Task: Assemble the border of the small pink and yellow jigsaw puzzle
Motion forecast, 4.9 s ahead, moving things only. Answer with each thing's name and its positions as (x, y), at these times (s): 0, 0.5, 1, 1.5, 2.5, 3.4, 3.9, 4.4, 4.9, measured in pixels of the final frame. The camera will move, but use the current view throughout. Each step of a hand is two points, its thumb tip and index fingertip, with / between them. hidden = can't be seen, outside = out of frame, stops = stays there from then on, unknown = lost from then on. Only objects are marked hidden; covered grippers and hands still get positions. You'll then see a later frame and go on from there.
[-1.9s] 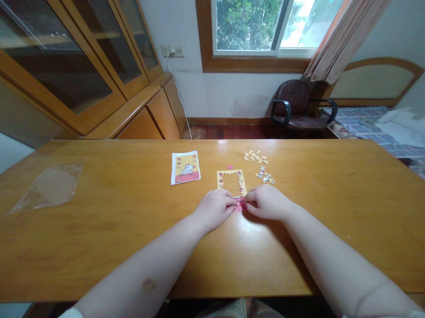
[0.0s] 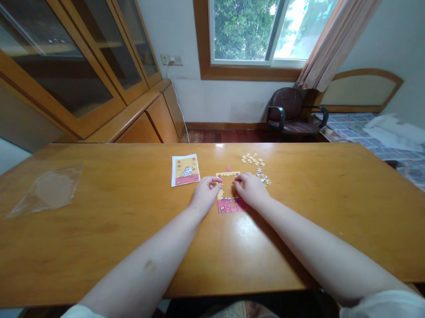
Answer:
pink puzzle piece: (228, 169) (228, 170) (233, 169) (233, 169) (243, 208) (245, 208) (242, 207) (237, 206) (235, 206)
right hand: (237, 181)/(236, 182) (227, 169)/(228, 168) (233, 169)/(235, 168) (235, 170)/(235, 169) (248, 218)/(246, 213) (250, 226)/(247, 212) (247, 225)/(244, 209) (242, 224)/(239, 208) (241, 225)/(237, 208)

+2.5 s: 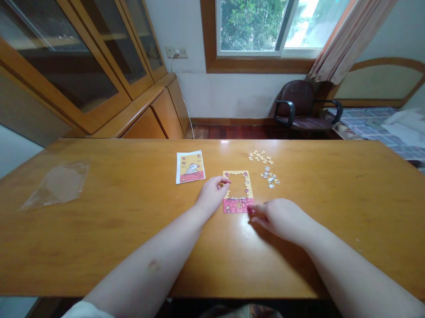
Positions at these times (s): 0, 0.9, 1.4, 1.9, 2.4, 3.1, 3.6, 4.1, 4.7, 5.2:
pink puzzle piece: (250, 208) (252, 209) (248, 207) (243, 206) (241, 206) (239, 205) hidden hidden hidden hidden
left hand: (227, 185)/(230, 184) (228, 185)/(230, 185) (228, 186)/(231, 185) (228, 186)/(231, 185) (228, 186)/(231, 185) (228, 186)/(231, 185) (227, 187)/(229, 181) (224, 193)/(225, 180) (224, 196)/(225, 183) (225, 190)/(227, 183)
right hand: (254, 218)/(252, 213) (256, 227)/(253, 212) (253, 226)/(250, 209) (248, 225)/(245, 208) (247, 225)/(243, 207) (245, 226)/(240, 206) (242, 216)/(241, 192) (245, 205)/(244, 190) (245, 208)/(244, 196) (262, 184)/(261, 183)

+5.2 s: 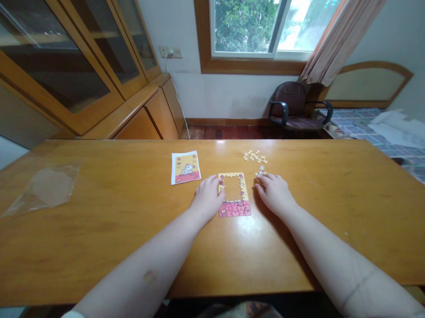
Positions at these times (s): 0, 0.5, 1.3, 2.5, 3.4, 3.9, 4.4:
white patterned puzzle piece: hidden hidden (257, 187) (236, 205) (232, 209) (232, 204) (228, 202)
right hand: (257, 184)/(256, 182) (258, 182)/(258, 176) (258, 188)/(260, 188) (239, 210)/(239, 211) (235, 231)/(237, 217) (233, 226)/(236, 209) (231, 224)/(232, 203)

